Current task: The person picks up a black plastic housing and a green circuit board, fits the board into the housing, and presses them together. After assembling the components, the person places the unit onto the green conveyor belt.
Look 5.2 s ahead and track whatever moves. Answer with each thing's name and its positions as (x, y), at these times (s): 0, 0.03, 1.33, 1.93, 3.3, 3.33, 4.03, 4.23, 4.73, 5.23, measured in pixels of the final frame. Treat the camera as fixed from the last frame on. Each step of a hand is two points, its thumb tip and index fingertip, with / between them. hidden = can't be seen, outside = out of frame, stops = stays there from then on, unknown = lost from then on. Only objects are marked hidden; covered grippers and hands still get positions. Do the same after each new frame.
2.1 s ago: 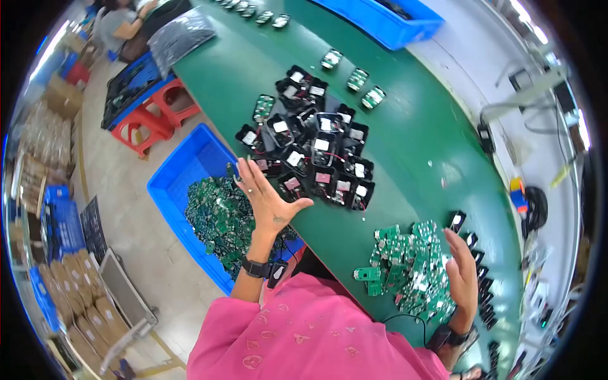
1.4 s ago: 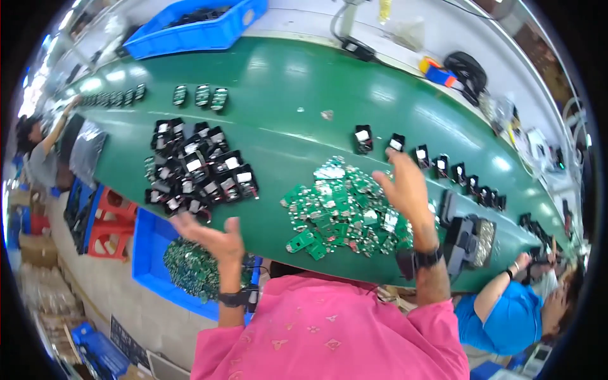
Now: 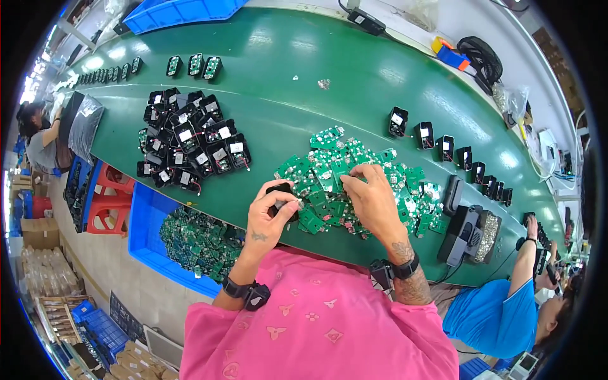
black plastic housing: (281, 200) (283, 200) (327, 148) (365, 152) (385, 151) (387, 150) (376, 151) (359, 154) (351, 159) (360, 156)
green circuit board: (338, 175) (339, 174) (339, 178) (357, 173) (372, 176) (373, 176) (369, 174) (361, 171) (361, 171) (357, 177)
left hand: (294, 205)/(294, 204) (295, 205)/(296, 203) (324, 186)/(328, 180) (350, 187)/(349, 152) (357, 192)/(372, 159) (358, 192)/(374, 159) (350, 192)/(371, 159) (349, 187)/(363, 157) (351, 189)/(363, 152) (342, 181)/(359, 151)
right hand: (347, 196)/(342, 174) (347, 195)/(343, 172) (344, 185)/(353, 195) (360, 187)/(365, 171) (374, 198)/(378, 199) (374, 198)/(377, 199) (366, 194)/(369, 197) (362, 190)/(364, 192) (375, 173)/(377, 174) (357, 183)/(364, 191)

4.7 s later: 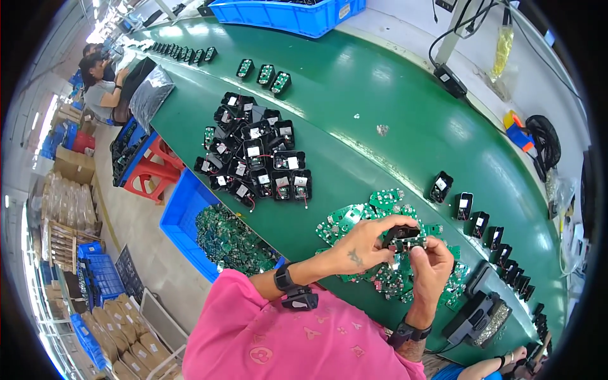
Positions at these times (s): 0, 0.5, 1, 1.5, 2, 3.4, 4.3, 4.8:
black plastic housing: (402, 236) (410, 236) (413, 240) (406, 234) (396, 164) (384, 130) stops
black plastic housing: (441, 187) (441, 187) (441, 187) (441, 187) (441, 187) (309, 210) (378, 231) (386, 226)
green circuit board: (407, 244) (404, 250) (411, 245) (406, 236) (395, 164) (385, 129) stops
green circuit board: hidden hidden hidden hidden hidden hidden (377, 243) (383, 231)
left hand: (392, 255)/(413, 224) (386, 245)/(411, 224) (387, 249)/(408, 222) (395, 232)/(401, 218) (393, 159)/(399, 151) (313, 227)/(317, 222) (376, 253)/(381, 206) (382, 235)/(391, 208)
right hand: (417, 245)/(418, 247) (399, 253)/(402, 260) (405, 248)/(405, 258) (404, 239)/(411, 215) (429, 210)/(435, 199) (335, 263)/(333, 248) (385, 247)/(391, 238) (386, 242)/(386, 233)

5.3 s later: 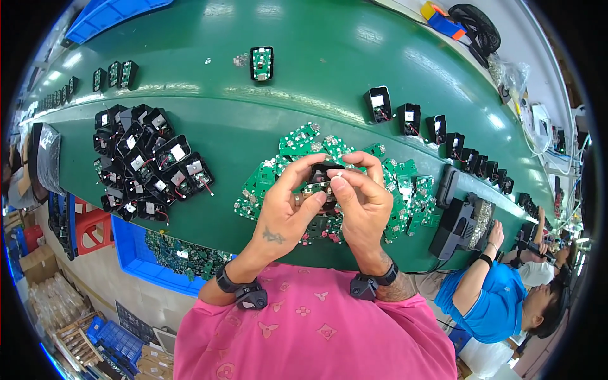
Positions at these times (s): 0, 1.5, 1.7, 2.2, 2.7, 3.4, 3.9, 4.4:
black plastic housing: (325, 182) (320, 206) (330, 213) (382, 207) (380, 196) (319, 183) (297, 89) (281, 65)
green circuit board: (314, 192) (321, 219) (330, 231) (379, 229) (382, 204) (319, 184) (297, 89) (281, 64)
left hand: (323, 196)/(323, 158) (314, 222)/(310, 177) (321, 227)/(323, 185) (338, 210)/(369, 186) (350, 204)/(359, 169) (312, 177)/(312, 157) (297, 87)/(299, 73) (351, 102)/(348, 56)
right hand: (330, 187)/(330, 173) (329, 207)/(335, 202) (333, 221)/(334, 213) (364, 220)/(364, 223) (368, 196)/(373, 207) (325, 181)/(323, 148) (324, 138)/(333, 111) (387, 186)/(388, 176)

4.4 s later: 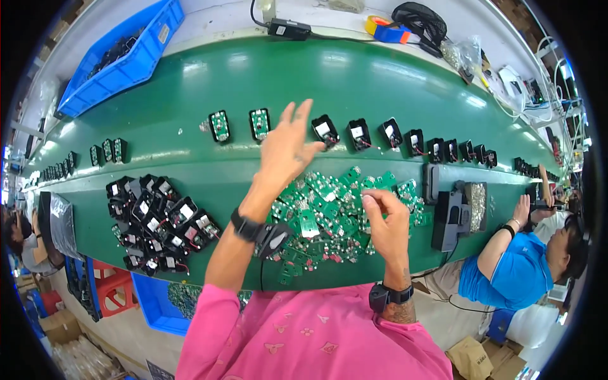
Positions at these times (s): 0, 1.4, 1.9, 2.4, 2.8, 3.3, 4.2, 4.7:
black plastic housing: (325, 131) (299, 209) (298, 202) (306, 207) (297, 204) (307, 208) (313, 209) (321, 206)
green circuit board: hidden (329, 215) (309, 211) (305, 215) (303, 215) (312, 220) (318, 220) (318, 216)
left hand: (317, 140)/(303, 101) (307, 215)/(316, 203) (306, 221)/(292, 177) (309, 221)/(303, 187) (298, 224)/(292, 189) (305, 230)/(302, 190) (311, 228)/(318, 193) (321, 230)/(317, 187)
right hand: (365, 202)/(365, 194) (339, 202)/(342, 192) (318, 208)/(327, 201) (312, 217)/(308, 208) (315, 224)/(317, 221) (324, 231)/(328, 230) (326, 227)/(329, 225) (330, 210)/(330, 209)

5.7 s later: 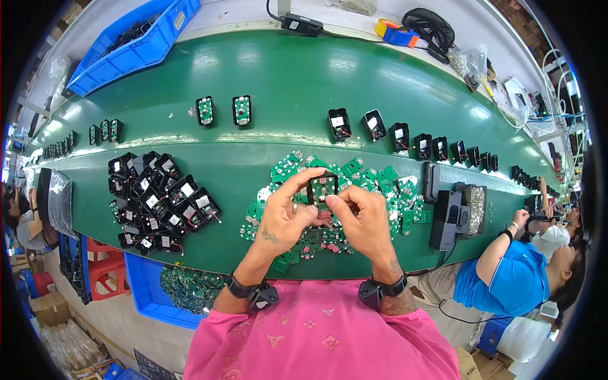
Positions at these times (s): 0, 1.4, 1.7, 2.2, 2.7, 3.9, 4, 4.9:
black plastic housing: (322, 193) (294, 159) (286, 113) (284, 106) stops
black plastic housing: (339, 124) (339, 124) (339, 124) (342, 121) (400, 178) (394, 200) (397, 200) (421, 204)
green circuit board: (322, 198) (294, 159) (286, 112) (283, 105) stops
green circuit board: hidden hidden hidden (350, 163) (389, 171) (368, 200) (369, 201) (361, 201)
left hand: (315, 201)/(322, 168) (290, 159)/(296, 146) (282, 108)/(286, 99) (336, 145)/(335, 105) (354, 184)/(353, 165) (353, 198)/(327, 169) (355, 202)/(332, 168) (363, 211)/(362, 176)
right hand: (330, 199)/(337, 207) (305, 168)/(305, 145) (363, 150)/(365, 142) (356, 161)/(364, 154) (389, 177)/(396, 155) (368, 208)/(372, 197) (369, 207)/(372, 197) (373, 205)/(370, 199)

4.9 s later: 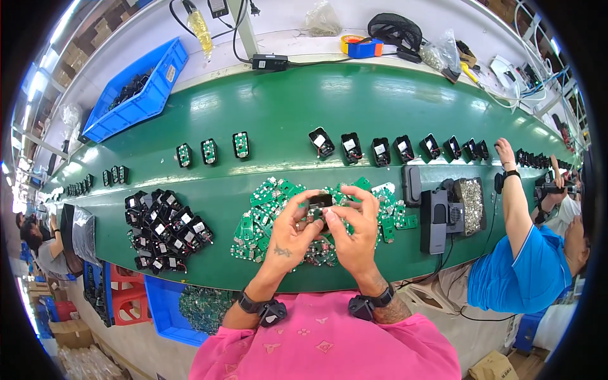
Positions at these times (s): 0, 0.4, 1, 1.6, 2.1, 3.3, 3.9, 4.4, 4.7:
black plastic housing: (319, 205) (315, 203) (312, 205) (302, 206) (302, 200) (304, 205) (258, 142) (249, 139) (249, 139)
black plastic housing: (321, 142) (321, 142) (321, 142) (321, 142) (321, 142) (321, 142) (321, 142) (321, 142) (301, 143)
green circuit board: (318, 215) (319, 214) (320, 215) (308, 217) (308, 218) (304, 207) (258, 141) (249, 138) (249, 138)
green circuit board: hidden hidden hidden hidden hidden hidden hidden (295, 183) (325, 178)
left hand: (322, 224)/(318, 192) (312, 222)/(312, 192) (308, 227)/(320, 202) (305, 226)/(301, 193) (296, 221)/(306, 192) (299, 206)/(297, 191) (255, 137)/(255, 130) (285, 150)/(280, 118) (312, 155)/(309, 129)
right hand: (329, 216)/(326, 211) (325, 222)/(328, 222) (322, 228)/(324, 228) (322, 215)/(322, 215) (316, 221)/(321, 232) (308, 203)/(305, 184) (311, 190)/(312, 179) (301, 191)/(305, 187) (335, 174)/(332, 179)

